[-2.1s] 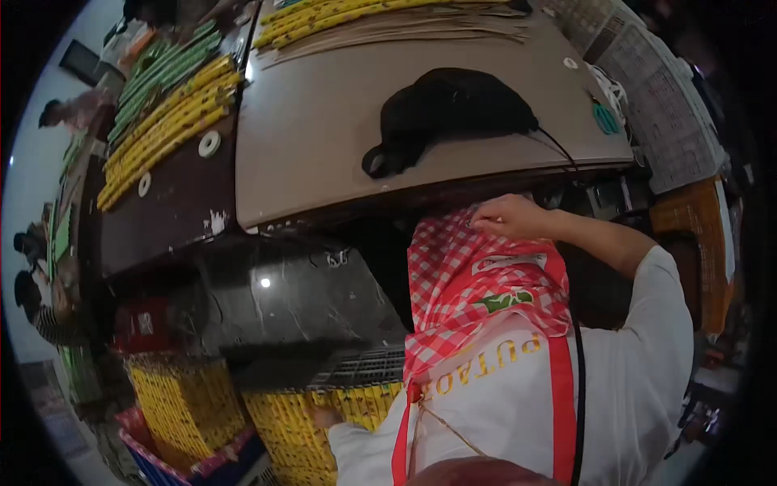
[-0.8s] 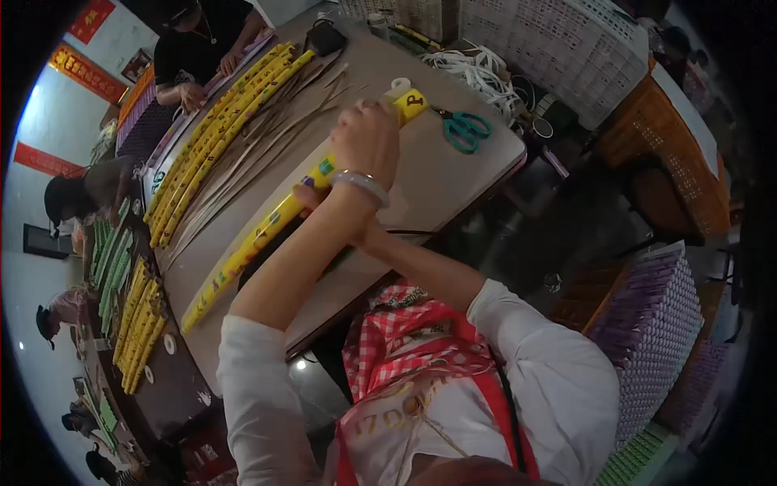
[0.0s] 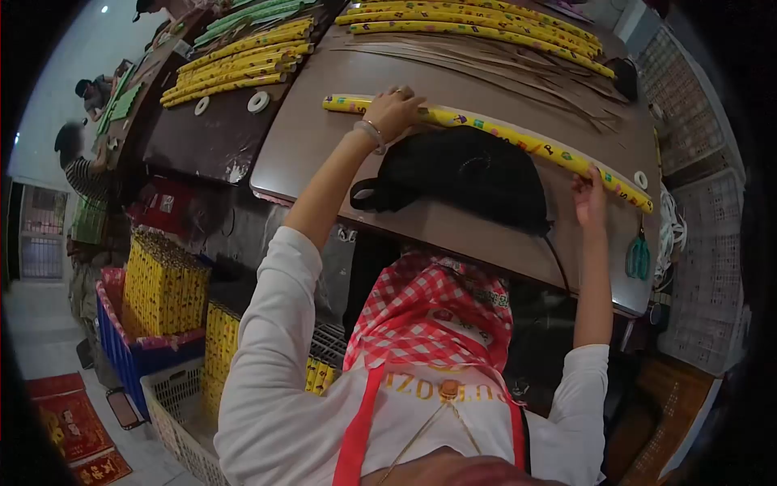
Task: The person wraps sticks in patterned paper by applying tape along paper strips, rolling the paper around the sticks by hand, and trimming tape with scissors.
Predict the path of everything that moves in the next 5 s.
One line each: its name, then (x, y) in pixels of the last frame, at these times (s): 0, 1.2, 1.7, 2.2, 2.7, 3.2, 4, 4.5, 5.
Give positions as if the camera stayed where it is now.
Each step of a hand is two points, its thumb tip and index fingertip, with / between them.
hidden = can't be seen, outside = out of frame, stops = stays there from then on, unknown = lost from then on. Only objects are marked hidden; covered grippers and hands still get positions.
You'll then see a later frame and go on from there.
stick wrapped in yellow patterned paper: (504, 131) (508, 140) (512, 143) (493, 130) (464, 123) (464, 123) (465, 127) (467, 133) (469, 138)
white tape roll: (641, 180) (641, 180) (636, 163) (627, 139) (504, 162) (458, 169) (361, 96) (349, 100) hidden
left hand: (417, 121)/(421, 103) (413, 127)/(414, 110) (411, 127)/(417, 110) (408, 128)/(417, 107) (478, 152)/(481, 140) (433, 179)/(428, 167) (312, 104)/(312, 95) (310, 96)/(309, 92) (325, 101)/(324, 99)
right hand: (590, 167)/(586, 165) (585, 179)/(593, 167) (635, 165)/(636, 169) (626, 154)/(626, 145) (524, 176)/(517, 166) (479, 175)/(483, 168) (349, 85)/(351, 96) (345, 95)/(348, 104) (344, 100)/(350, 106)

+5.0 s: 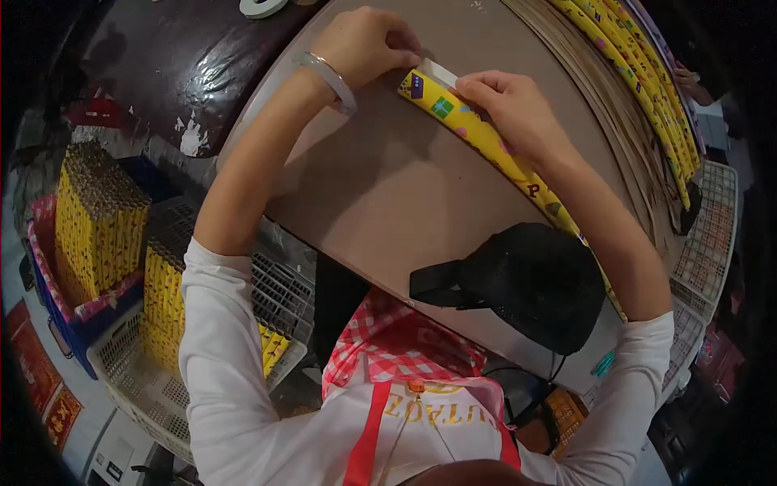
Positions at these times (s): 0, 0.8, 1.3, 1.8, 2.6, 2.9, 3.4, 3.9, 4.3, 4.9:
stick wrapped in yellow patterned paper: (565, 219) (562, 214) (566, 218) (555, 210) (552, 208) (546, 202) (548, 208) (542, 206) (539, 207) (547, 207)
white tape roll: hidden hidden hidden (503, 88) (524, 94) (524, 110) (552, 122) (582, 178) (597, 209) hidden
right hand: (464, 87)/(458, 93) (458, 84)/(457, 93) (459, 91)/(464, 94) (461, 66)/(457, 78) (488, 76)/(481, 85) (493, 85)/(491, 95) (518, 91)/(521, 124) (579, 166)/(574, 190) (598, 203)/(589, 208) (606, 191)/(595, 197)

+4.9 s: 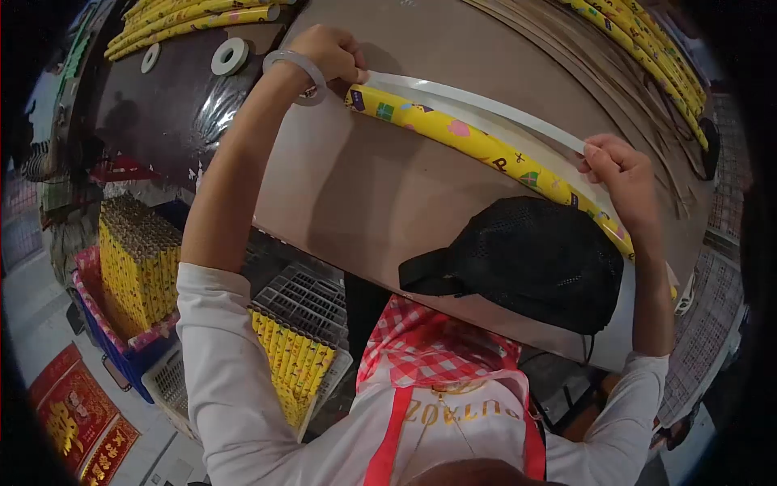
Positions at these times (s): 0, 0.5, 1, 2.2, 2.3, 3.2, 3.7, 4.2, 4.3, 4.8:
left hand: (362, 77)/(357, 68) (361, 72)/(375, 59) (368, 77)/(379, 69) (371, 77)/(366, 72) (368, 77)/(364, 73) (365, 77)/(361, 73) (361, 71)/(360, 63) (410, 82)/(427, 72) (405, 83)/(423, 73) (390, 83)/(397, 70)
right hand: (590, 150)/(583, 160) (579, 152)/(573, 166) (578, 159)/(572, 173) (571, 162)/(572, 167) stops

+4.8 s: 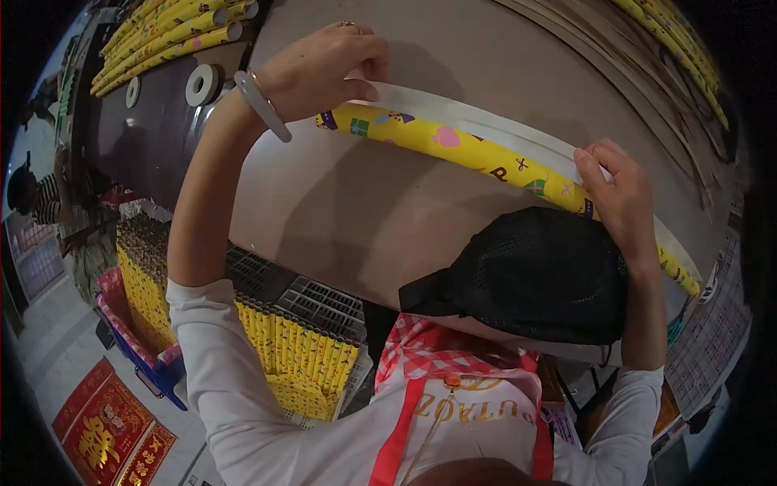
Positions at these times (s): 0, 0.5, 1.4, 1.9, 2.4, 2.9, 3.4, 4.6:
white tape roll: (602, 171) (603, 173) (603, 173) (602, 173) (601, 174) (600, 175) (599, 173) (584, 168)
left hand: (369, 90)/(375, 75) (376, 92)/(388, 74) (382, 86)/(381, 78) (383, 83)/(382, 79) (388, 84)/(384, 80) (385, 80)/(385, 82) (381, 75)/(388, 80) (376, 79)/(381, 81)

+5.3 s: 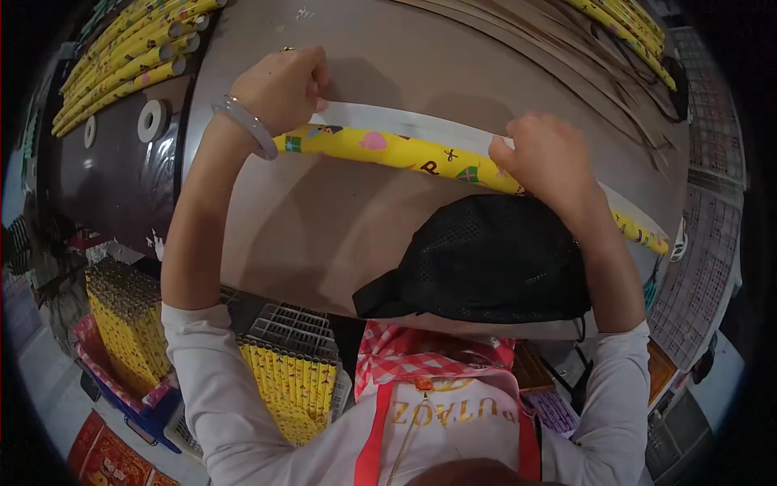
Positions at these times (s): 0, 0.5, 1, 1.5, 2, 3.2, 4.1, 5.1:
white tape roll: (507, 143) (500, 134) hidden hidden hidden hidden (593, 181) (633, 212)
left hand: (314, 100)/(315, 90) (314, 99)/(297, 73) (303, 98)/(301, 76) (318, 74)/(311, 55) (415, 124)/(413, 97) (452, 105)/(443, 73) (484, 130)/(472, 116) (448, 137)/(548, 126)
right hand: (509, 143)/(523, 149) (503, 144)/(514, 138) (500, 148)/(507, 133) (496, 146)/(502, 127) (497, 148)/(501, 131) (498, 151)/(503, 139) (584, 187)/(579, 182) (625, 206)/(629, 209)

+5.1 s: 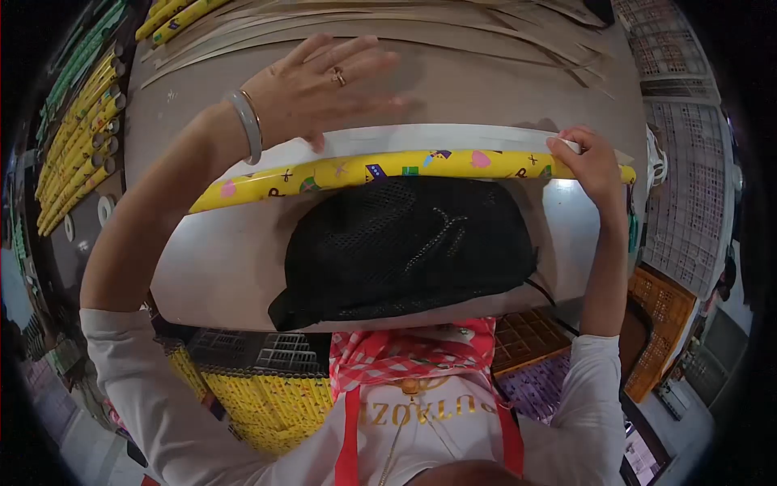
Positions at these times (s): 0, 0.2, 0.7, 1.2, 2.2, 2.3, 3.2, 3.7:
stick wrapped in yellow patterned paper: (364, 170) (366, 170) (369, 170) (361, 173) (468, 169) (466, 168) (456, 168) (453, 165)
white tape roll: (567, 145) (565, 143) (559, 141) (552, 142) (561, 150) (590, 155) (620, 163) (614, 155)
left hand: (309, 150)/(396, 95) (307, 158)/(399, 122) (308, 155)/(389, 129) (306, 161)/(375, 138) (482, 153)/(518, 150) (484, 150)/(514, 148) (485, 151)/(516, 151) (471, 148)/(506, 152)
right hand: (552, 141)/(563, 143) (551, 140)/(564, 138) (549, 139)/(560, 138) (544, 144)/(551, 140) (551, 159)/(563, 152) (580, 160)/(585, 162) (610, 158)/(619, 164) (604, 155)/(615, 158)

